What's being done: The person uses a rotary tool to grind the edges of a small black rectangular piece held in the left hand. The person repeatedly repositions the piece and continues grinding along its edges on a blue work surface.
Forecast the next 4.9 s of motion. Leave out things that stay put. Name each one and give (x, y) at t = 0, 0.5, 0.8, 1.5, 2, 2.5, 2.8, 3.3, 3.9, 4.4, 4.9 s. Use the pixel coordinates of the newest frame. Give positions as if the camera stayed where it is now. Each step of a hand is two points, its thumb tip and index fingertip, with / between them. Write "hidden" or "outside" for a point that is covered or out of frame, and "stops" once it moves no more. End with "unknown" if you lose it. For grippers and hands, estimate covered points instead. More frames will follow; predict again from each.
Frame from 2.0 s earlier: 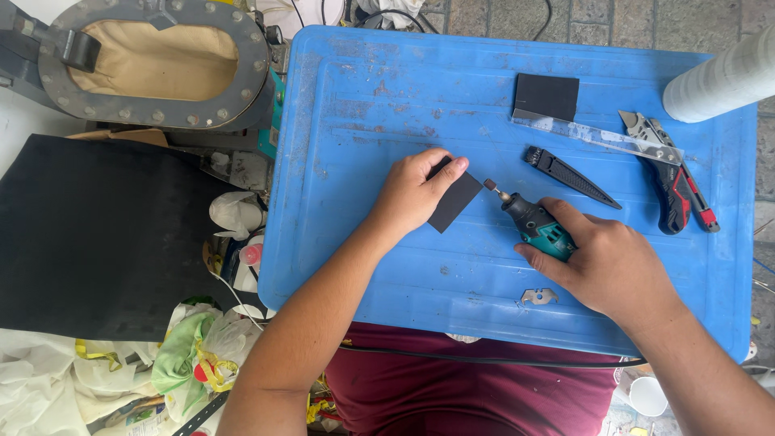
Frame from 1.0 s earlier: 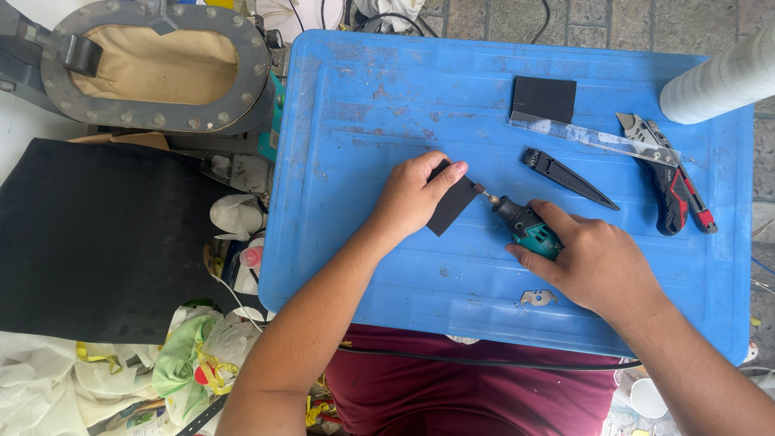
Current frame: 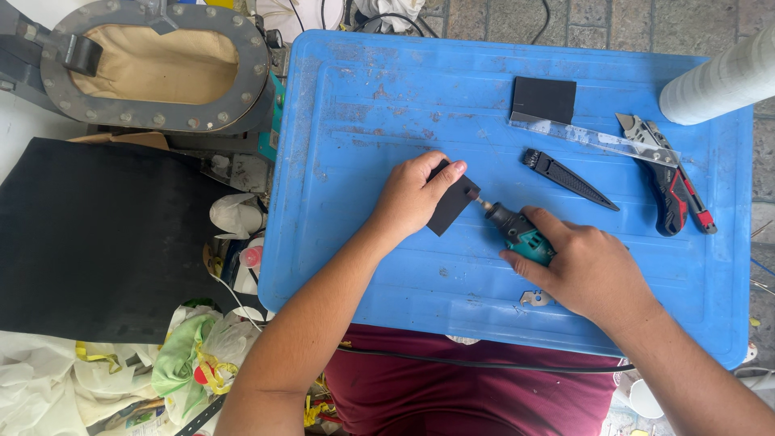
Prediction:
teal and black rotary tool: (524, 237) (531, 228) (526, 233) (521, 234) (504, 255) (505, 254) (504, 256) (492, 271) (528, 225) (525, 227) (519, 234)
right hand: (505, 263)/(527, 219) (513, 253)/(537, 211) (508, 256)/(531, 214) (502, 263)/(525, 219) (489, 276)/(508, 226) (487, 277)/(508, 229) (488, 279)/(508, 231) (476, 296)/(490, 246) (509, 249)/(535, 204) (508, 252)/(533, 206) (502, 259)/(526, 214)

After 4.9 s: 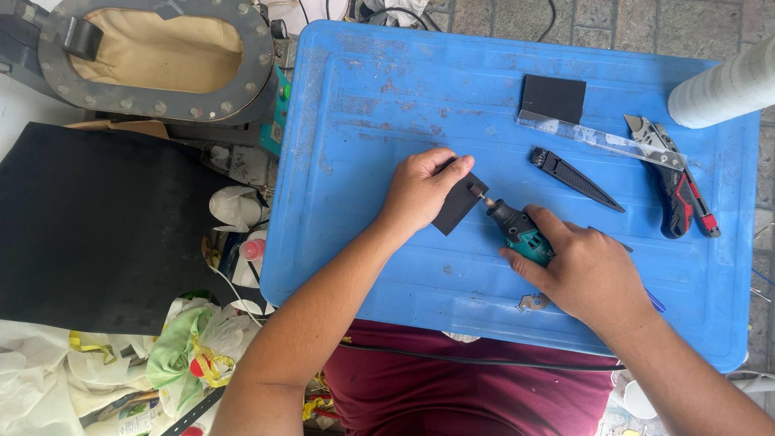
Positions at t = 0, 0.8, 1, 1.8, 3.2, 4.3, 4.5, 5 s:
teal and black rotary tool: (524, 235) (533, 227) (532, 226) (527, 228) (511, 246) (506, 252) (504, 254) (498, 261)
right hand: (507, 259)/(532, 214) (514, 251)/(541, 208) (512, 250)/(540, 208) (506, 255)/(533, 213) (495, 266)/(518, 222) (490, 275)/(509, 229) (488, 279)/(506, 229) (487, 285)/(500, 235)

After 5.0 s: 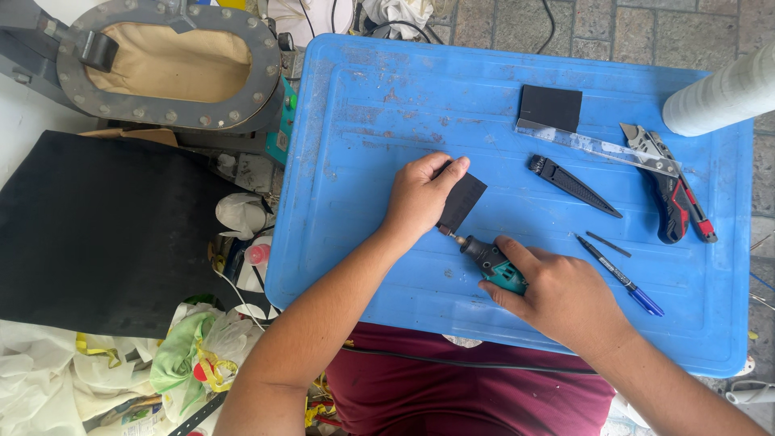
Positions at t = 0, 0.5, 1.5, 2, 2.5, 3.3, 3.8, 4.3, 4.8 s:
small black rectangular piece: (458, 200) (459, 198) (462, 209) (461, 214) (461, 217) (460, 215) stops
teal and black rotary tool: (498, 266) (519, 249) (543, 235) (536, 238) (530, 245) (525, 249) (527, 248) (520, 251) (509, 264)
left hand: (466, 160)/(459, 183) (467, 160)/(462, 179) (475, 166)/(462, 193) (477, 172)/(466, 191) (477, 173)/(467, 193) (475, 172)/(468, 191) stops
right hand: (486, 291)/(499, 241) (504, 274)/(526, 230) (524, 260)/(548, 216) (519, 262)/(541, 220) (513, 268)/(535, 225) (508, 272)/(528, 228) (505, 273)/(526, 228) (501, 278)/(522, 232) (495, 287)/(512, 239)

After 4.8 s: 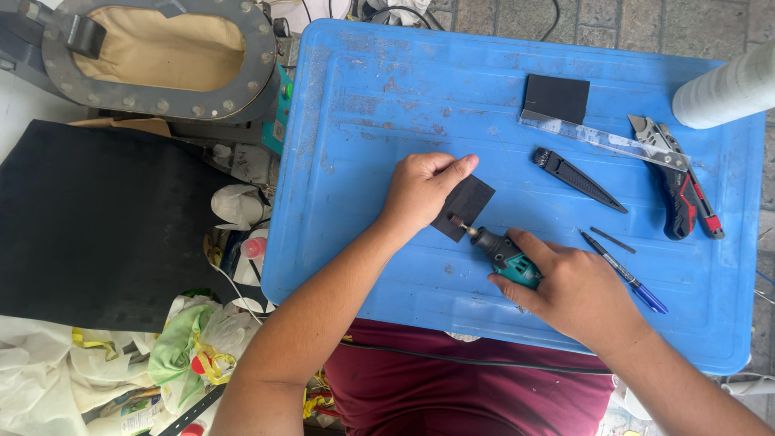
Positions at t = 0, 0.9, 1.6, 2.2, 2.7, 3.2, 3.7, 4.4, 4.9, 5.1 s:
teal and black rotary tool: (511, 260) (503, 273) (533, 233) (529, 237) (518, 248) (512, 256) (503, 265) (537, 238) (530, 235) (524, 241)
left hand: (473, 161)/(465, 186) (470, 156)/(461, 182) (473, 161)/(456, 196) (474, 162)/(455, 197) (472, 160)/(452, 196) (470, 160)/(452, 195) (468, 156)/(451, 194) (474, 162)/(450, 198) (474, 163)/(447, 203) (474, 162)/(445, 202)
right hand: (496, 283)/(514, 234) (492, 298)/(504, 247) (515, 260)/(538, 214) (505, 262)/(531, 220) (499, 272)/(522, 226) (497, 278)/(515, 232) (487, 290)/(503, 238) (518, 262)/(542, 218) (510, 259)/(535, 217) (508, 267)/(530, 222)

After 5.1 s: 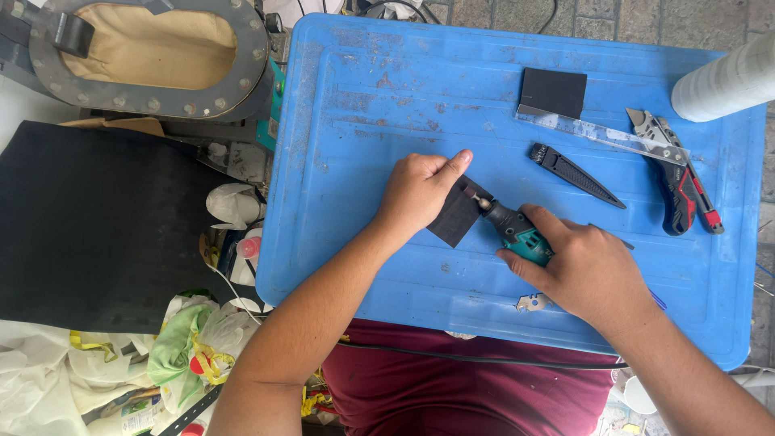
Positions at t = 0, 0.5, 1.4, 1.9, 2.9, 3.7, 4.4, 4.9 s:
small black rectangular piece: (457, 211) (456, 209) (457, 206) (460, 202) (458, 205) (451, 172) (460, 203) (459, 204)
teal and black rotary tool: (521, 235) (511, 248) (505, 256) (503, 274) (517, 258) (608, 245) (537, 232) (529, 229)
left hand: (470, 155)/(441, 197) (468, 155)/(441, 196) (465, 151)/(439, 195) (465, 148)/(436, 188) (469, 153)/(438, 192) (435, 192)/(436, 136) (471, 162)/(463, 173) (470, 160)/(461, 176)
right hand: (505, 261)/(527, 215) (495, 269)/(518, 222) (488, 280)/(508, 233) (490, 298)/(504, 245) (500, 283)/(518, 233) (576, 266)/(601, 224) (517, 256)/(544, 210) (508, 255)/(537, 210)

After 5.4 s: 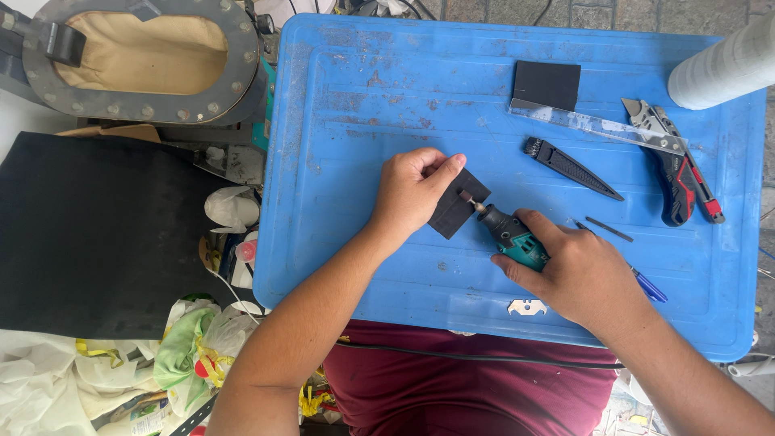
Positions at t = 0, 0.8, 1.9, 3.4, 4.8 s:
teal and black rotary tool: (517, 240) (506, 240) (522, 248) (504, 266) (543, 231)
right hand: (497, 262)/(523, 217) (488, 269)/(509, 221) (503, 274)/(527, 225) (485, 293)/(504, 240) (517, 257)/(546, 213)

